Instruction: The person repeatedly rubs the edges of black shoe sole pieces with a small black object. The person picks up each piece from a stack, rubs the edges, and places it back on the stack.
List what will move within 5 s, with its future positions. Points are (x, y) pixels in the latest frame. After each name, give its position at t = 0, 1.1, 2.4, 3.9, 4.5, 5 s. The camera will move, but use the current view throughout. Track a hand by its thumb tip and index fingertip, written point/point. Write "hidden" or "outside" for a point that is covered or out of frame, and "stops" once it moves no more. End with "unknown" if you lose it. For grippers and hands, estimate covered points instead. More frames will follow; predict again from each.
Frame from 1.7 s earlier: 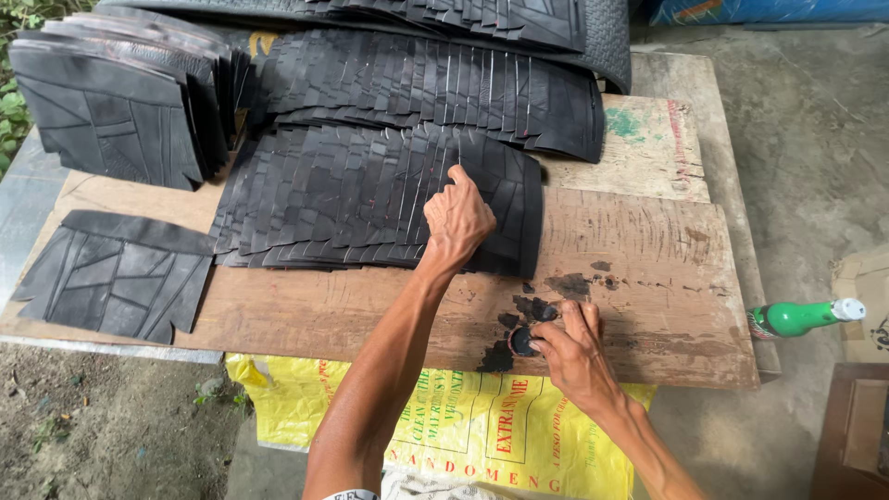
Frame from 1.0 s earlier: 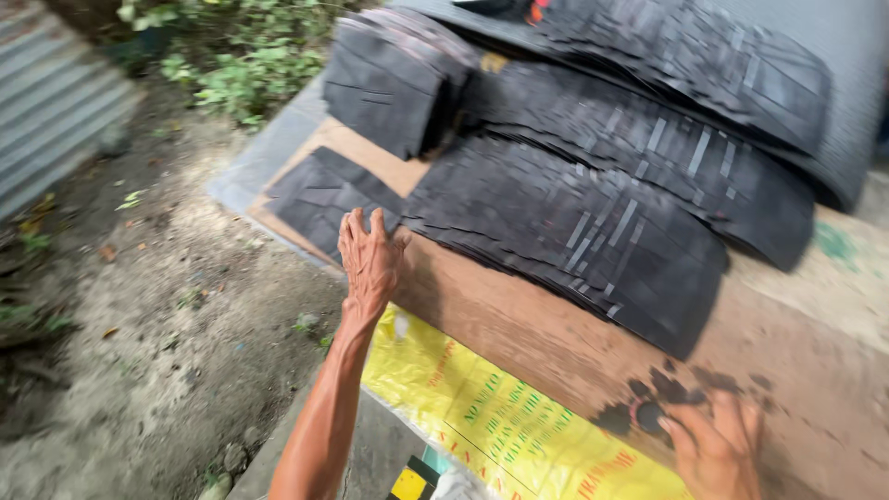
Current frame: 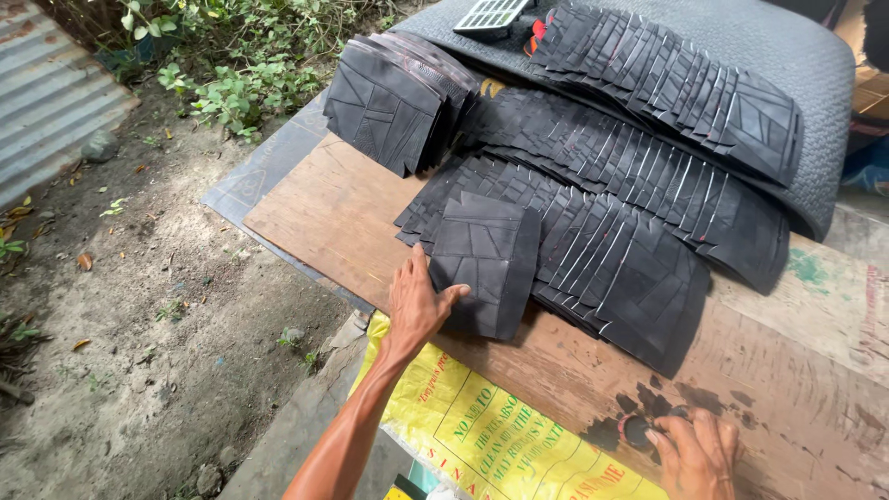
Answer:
black patchwork leather piece: (485, 264) (617, 351) (618, 325) (617, 393) (606, 412) (609, 414)
small black dye applicator: (656, 431) (699, 391) (671, 419) (727, 407) (770, 384) (749, 381)
left hand: (466, 289)/(416, 242) (601, 372)/(610, 343) (604, 353)/(606, 325) (590, 404)/(604, 370) (575, 421)/(596, 393) (580, 420)/(597, 387)
right hand: (649, 432)/(659, 421) (707, 400)/(695, 388) (668, 434)/(667, 438) (724, 410)/(725, 412) (776, 389)/(755, 385) (755, 387)/(741, 388)

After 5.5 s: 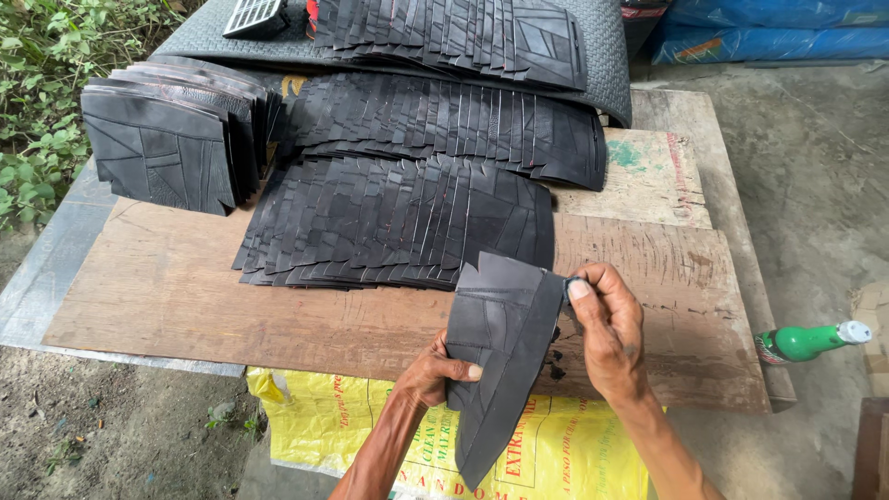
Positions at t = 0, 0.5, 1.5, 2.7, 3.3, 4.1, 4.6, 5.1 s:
black patchwork leather piece: (501, 353) (501, 354) (497, 347) (499, 334) (496, 317) (487, 285) (521, 227) (519, 231)
small black dye applicator: (572, 285) (575, 287) (553, 324) (547, 336) (545, 337) (535, 354) (582, 354) (564, 359)
left hand: (476, 373)/(483, 333) (473, 374)/(484, 333) (473, 365)/(482, 329) (477, 351)/(481, 314) (476, 340)/(480, 301) (476, 315)/(474, 291) (509, 238)/(502, 202) (504, 233)/(487, 208)
right hand: (573, 289)/(569, 295) (581, 289)/(574, 290) (558, 323)/(559, 330) (556, 334)/(558, 338) (548, 338)/(551, 340) (538, 361)/(542, 362) (584, 355)/(589, 352) (566, 362)/(571, 364)

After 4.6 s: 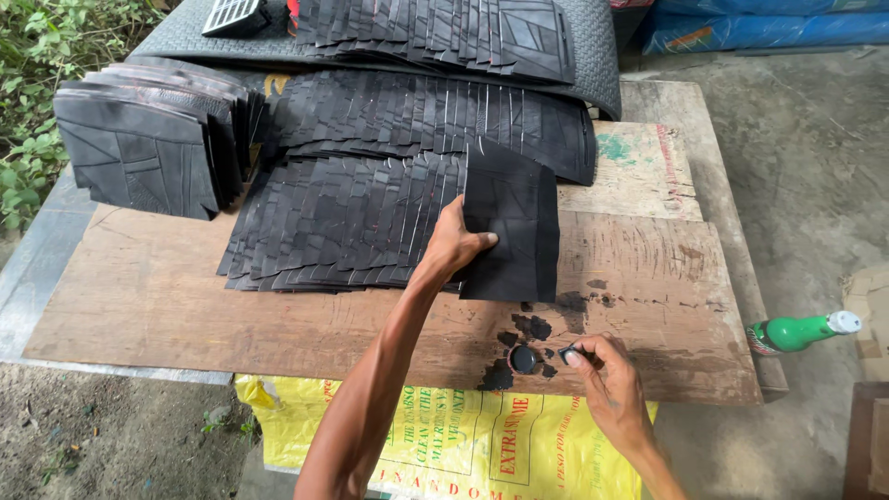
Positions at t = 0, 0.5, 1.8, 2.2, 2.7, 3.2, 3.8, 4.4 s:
black patchwork leather piece: (510, 225) (507, 229) (528, 233) stops
black leather piece with a pebbled patch: (135, 156) (135, 156) (135, 156) (135, 156) (80, 152) (60, 275) (241, 304) (230, 313)
bundle of black leather pieces: (147, 143) (147, 143) (147, 143) (147, 143) (95, 131) (53, 245) (240, 297) (243, 303)
small black dye applicator: (571, 354) (553, 360) hidden hidden hidden hidden (561, 350) (530, 366)
left hand: (495, 238)/(488, 201) (491, 232)/(474, 207) (255, 159)/(168, 120) (212, 150)/(178, 89) (127, 151)/(79, 92) (102, 267)/(53, 202) (231, 327)/(174, 303) (221, 342)/(143, 308)
right hand: (572, 356)/(578, 352) (556, 363)/(560, 364) unknown

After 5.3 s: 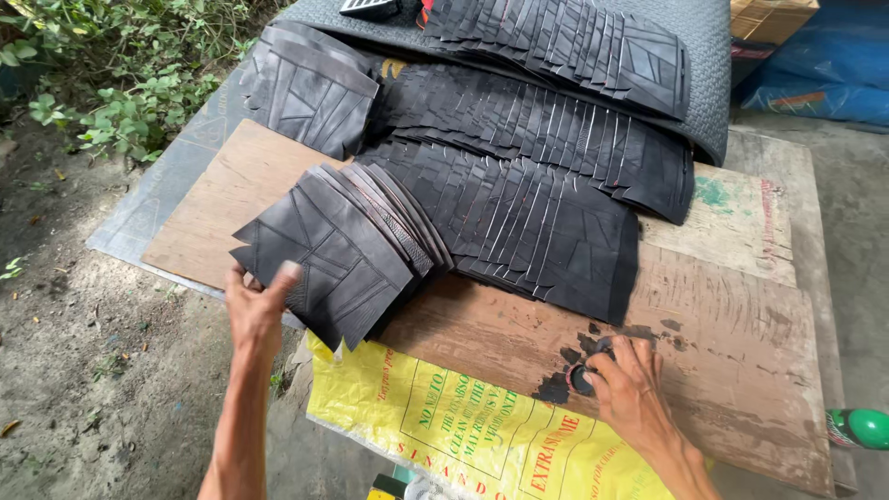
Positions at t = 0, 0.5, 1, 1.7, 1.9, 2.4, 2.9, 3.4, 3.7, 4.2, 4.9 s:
black leather piece with a pebbled patch: (322, 267) (332, 258) (512, 286) (565, 303) (564, 304) (562, 294) (568, 308) (567, 304) (578, 328) (576, 337) (573, 375)
small black dye applicator: (589, 372) (595, 375) (610, 383) (618, 356) (612, 365) (598, 392) (639, 354) (602, 388) (636, 344) (635, 349) (678, 322)
left hand: (287, 269)/(255, 256) (333, 282)/(319, 262) (486, 302)/(478, 288) (543, 317)/(542, 296) (545, 317)/(544, 298) (545, 316)/(546, 291) (546, 326)/(547, 302) (549, 325)/(551, 301) (554, 341)/(561, 314) (548, 349)/(555, 319) (543, 377)/(554, 347)
right hand: (591, 379)/(593, 365) (598, 384)/(598, 371) (612, 387)/(618, 374) (624, 364)/(615, 364) (612, 371)/(605, 377) (603, 392)/(600, 394) (644, 362)/(634, 358) (608, 392)/(606, 392) (638, 354)/(630, 356) (637, 351)/(630, 354) (678, 328)/(676, 319)

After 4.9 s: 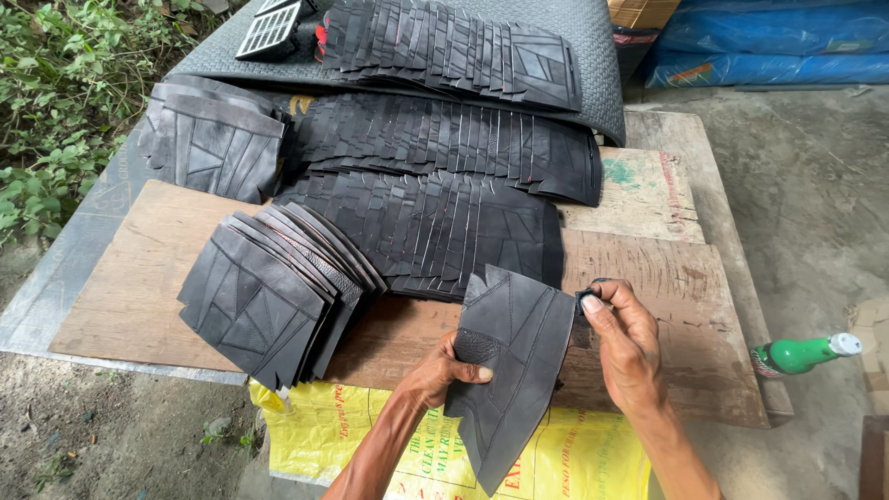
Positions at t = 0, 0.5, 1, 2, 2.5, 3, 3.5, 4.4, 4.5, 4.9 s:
black leather piece with a pebbled patch: (508, 368) (508, 366) (510, 370) (508, 354) (506, 353) (500, 363) (505, 346) (501, 341) (501, 341) (487, 300)
small black dye applicator: (586, 299) (584, 297) (584, 297) (569, 319) (569, 312) (599, 285) (559, 317) (554, 312) (557, 310) (570, 318)
left hand: (487, 376)/(494, 345) (485, 375)/(492, 341) (488, 378)/(495, 346) (487, 364)/(494, 331) (486, 363)/(495, 331) (479, 375)/(489, 341) (482, 359)/(493, 331) (485, 355)/(492, 320) (484, 354)/(492, 321) (482, 328)/(483, 309)
right hand: (587, 305)/(585, 296) (591, 304)/(585, 296) (589, 304)/(583, 297) (570, 324)/(563, 326) (571, 322)/(566, 322) (596, 293)/(594, 296) (562, 321)/(555, 324) (557, 318)/(561, 321) (556, 318)/(560, 322) (577, 323)/(568, 320)

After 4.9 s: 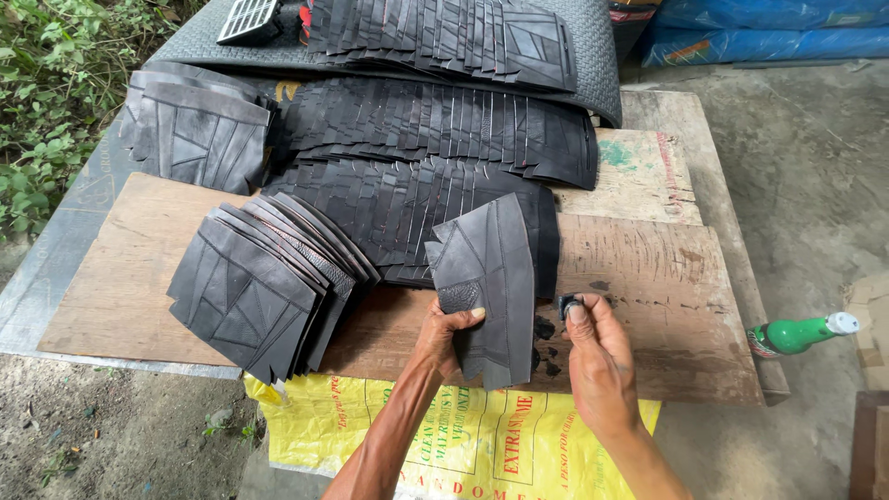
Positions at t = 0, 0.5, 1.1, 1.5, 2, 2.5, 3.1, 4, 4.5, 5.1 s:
black leather piece with a pebbled patch: (486, 289) (494, 301) (500, 313) (505, 326) (445, 310) (453, 315) (461, 320) (499, 358) (485, 339) (485, 319)
small black dye applicator: (569, 306) (555, 297) (559, 296) (567, 290) (528, 367) (529, 365) (534, 370) (576, 279) (547, 314) (539, 321)
left hand: (481, 317)/(482, 298) (489, 324)/(493, 303) (489, 331)/(492, 305) (486, 342)/(492, 311) (432, 326)/(434, 299) (441, 328)/(442, 302) (449, 337)/(452, 305) (472, 367)/(480, 334) (473, 359)/(485, 327) (475, 343)/(483, 310)
right hand: (577, 311)/(568, 308) (557, 304)/(549, 311) (560, 303)/(556, 310) (568, 293)/(566, 301) (521, 384)/(523, 373) (524, 376)/(528, 368) (523, 367)/(525, 366) (579, 282)/(573, 285) (555, 314)/(551, 318) (545, 321)/(538, 326)

